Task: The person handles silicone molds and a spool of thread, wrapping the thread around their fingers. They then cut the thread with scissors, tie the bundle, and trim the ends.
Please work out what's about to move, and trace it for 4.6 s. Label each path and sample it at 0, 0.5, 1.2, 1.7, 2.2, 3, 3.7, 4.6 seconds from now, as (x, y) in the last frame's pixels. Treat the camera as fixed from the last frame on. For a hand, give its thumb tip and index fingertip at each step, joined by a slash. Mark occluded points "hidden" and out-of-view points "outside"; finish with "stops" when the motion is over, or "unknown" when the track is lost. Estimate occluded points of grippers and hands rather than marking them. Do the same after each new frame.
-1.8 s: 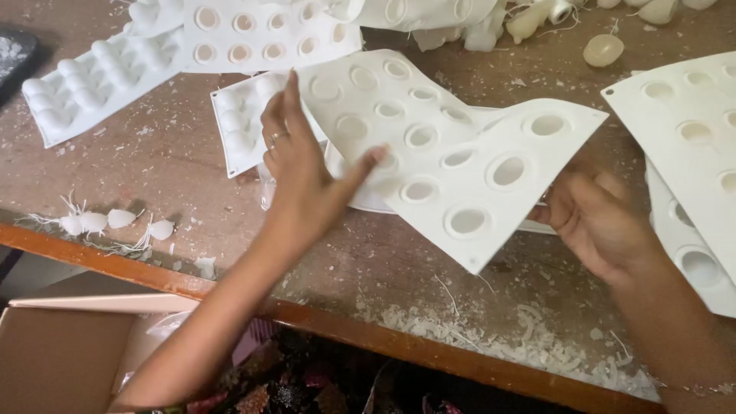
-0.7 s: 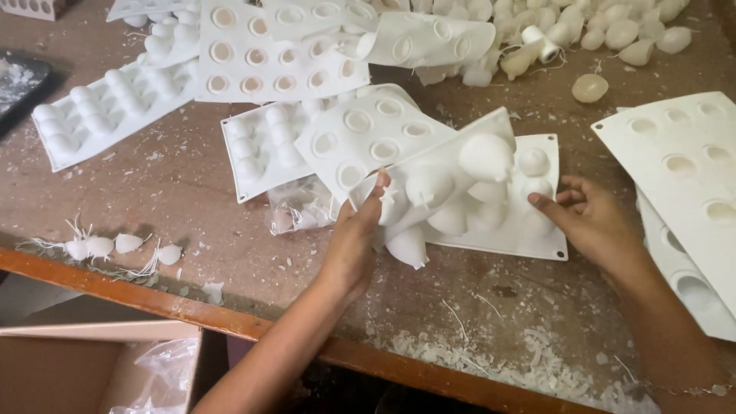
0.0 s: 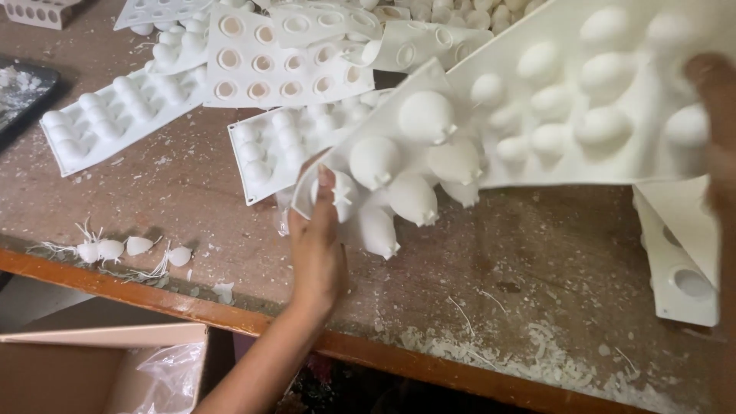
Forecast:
white silicone mold with fifteen round holes: (391, 161) (467, 208) (475, 225) (463, 225) (490, 200) (470, 180) (450, 199) (403, 167)
cream silicone mold with oval cavities: (581, 98) (611, 110) (663, 131) stops
white silicone mold with egg-shaped bumps: (293, 140) (293, 140) (293, 140) (325, 143) (297, 121) (253, 108) stops
clear plastic bag of wax pieces: (285, 213) (285, 213) (356, 220) (313, 189) (282, 166) (209, 159) stops
spool of white thread: (564, 63) (564, 63) (564, 63) (564, 63) (564, 63) (564, 63) (547, 33) hidden
left hand: (328, 175)/(347, 159) (527, 298)/(535, 268) (374, 177)/(376, 140) (356, 203)/(352, 162) (295, 165)/(293, 135) (384, 157)/(374, 145) (369, 163)/(353, 183) (319, 126)/(322, 140)

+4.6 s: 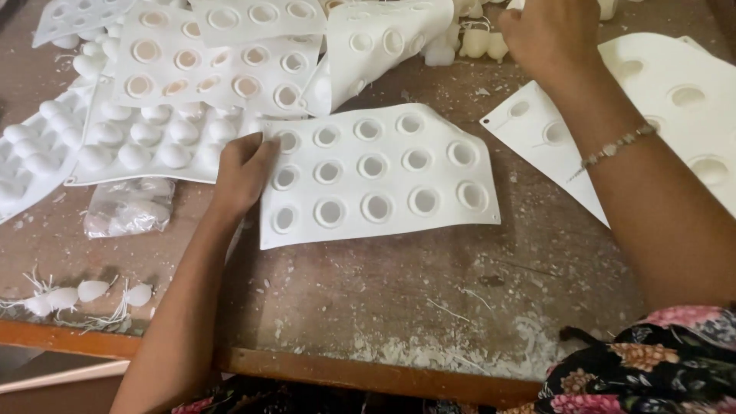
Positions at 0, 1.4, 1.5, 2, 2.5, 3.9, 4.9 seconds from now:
white silicone mold with fifteen round holes: (373, 173) (353, 174) stops
spool of white thread: hidden (485, 208) (482, 213) (546, 207) (528, 233) stops
left hand: (270, 139)/(276, 154) (447, 174)/(454, 133) (459, 190)/(467, 143) (447, 175)/(449, 169) (449, 165)/(453, 164) (465, 203)/(488, 168) (472, 208)/(496, 191)
right hand: (511, 14)/(526, 2) (480, 167)/(454, 182) (490, 164)/(453, 195) (502, 195)/(518, 204) (480, 194)/(465, 178) (494, 168)/(487, 158) (494, 161)/(486, 151)

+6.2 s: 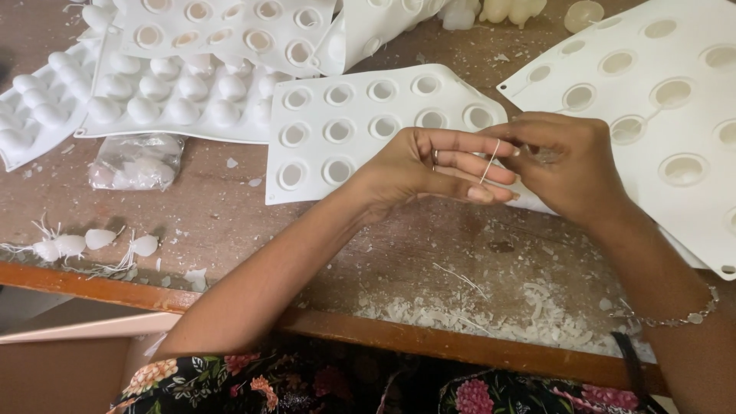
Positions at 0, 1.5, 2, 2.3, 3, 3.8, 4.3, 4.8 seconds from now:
left hand: (477, 192)/(506, 151) (455, 152)/(463, 102) (465, 172)/(479, 116) (466, 193)/(496, 152) (469, 182)/(500, 135) (453, 164)/(460, 111) (466, 207)/(499, 160) (470, 217)/(519, 172)
right hand: (502, 147)/(489, 133) (493, 163)/(488, 160) (484, 165)/(482, 165) (500, 151)/(502, 153) (510, 140)/(481, 151) (488, 171)/(490, 177) (511, 153)/(515, 166) (520, 147)/(511, 168)

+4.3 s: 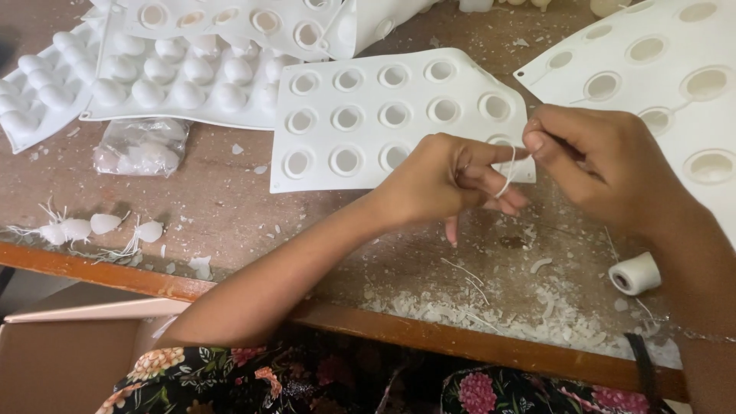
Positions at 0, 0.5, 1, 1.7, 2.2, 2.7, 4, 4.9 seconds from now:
left hand: (482, 196)/(519, 146) (487, 207)/(541, 159) (469, 126)/(472, 62) (480, 175)/(508, 120) (489, 216)/(537, 182) (493, 229)/(548, 195) (516, 214)/(539, 187) (526, 192)/(554, 177)
right hand: (532, 140)/(535, 154) (542, 133)/(531, 155) (489, 165)/(486, 178) (526, 138)/(525, 144) (519, 146)/(516, 158) (541, 152)/(524, 172) (520, 140)/(525, 145) (527, 126)/(538, 148)

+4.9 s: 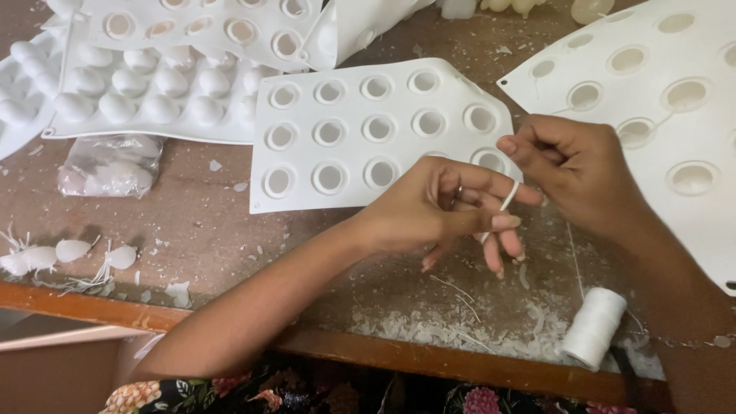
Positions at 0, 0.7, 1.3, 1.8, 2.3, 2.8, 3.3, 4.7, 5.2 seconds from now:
left hand: (506, 217)/(534, 201) (388, 81)/(432, 52) (460, 125)/(503, 168) (400, 84)/(514, 181) (389, 83)/(457, 64) (421, 115)/(441, 76) (470, 141)/(505, 194) (442, 133)/(480, 120) (473, 143)/(502, 190)
right hand: (506, 147)/(517, 169) (481, 166)/(481, 177) (501, 161)/(509, 162) (497, 159)/(493, 156) (487, 162)/(480, 168) (499, 162)/(494, 174) (518, 155)/(529, 177) (506, 155)/(513, 162) (510, 172)/(519, 184)

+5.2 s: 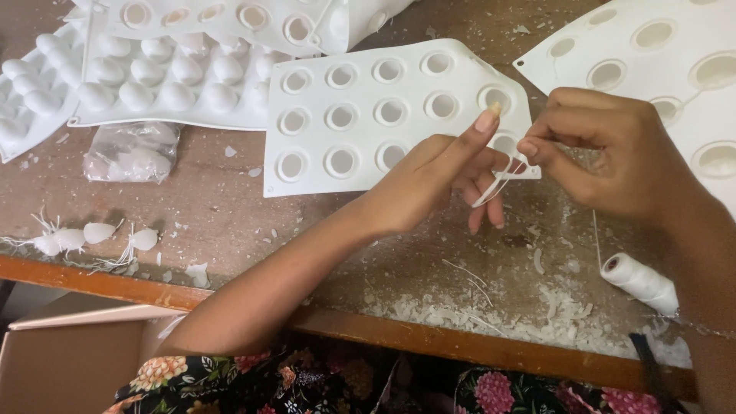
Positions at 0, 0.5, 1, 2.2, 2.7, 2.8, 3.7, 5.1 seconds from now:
left hand: (489, 118)/(520, 170) (493, 102)/(533, 177) (389, 60)/(513, 94) (472, 96)/(543, 189) (444, 81)/(543, 186) (457, 85)/(545, 190) (430, 85)/(473, 44) (389, 59)/(497, 46)
right hand: (529, 150)/(539, 163) (539, 133)/(545, 140) (500, 145)/(472, 135) (539, 144)/(548, 163) (525, 145)/(524, 163) (523, 144)/(518, 161) (496, 151)/(501, 157) (501, 147)/(488, 149)

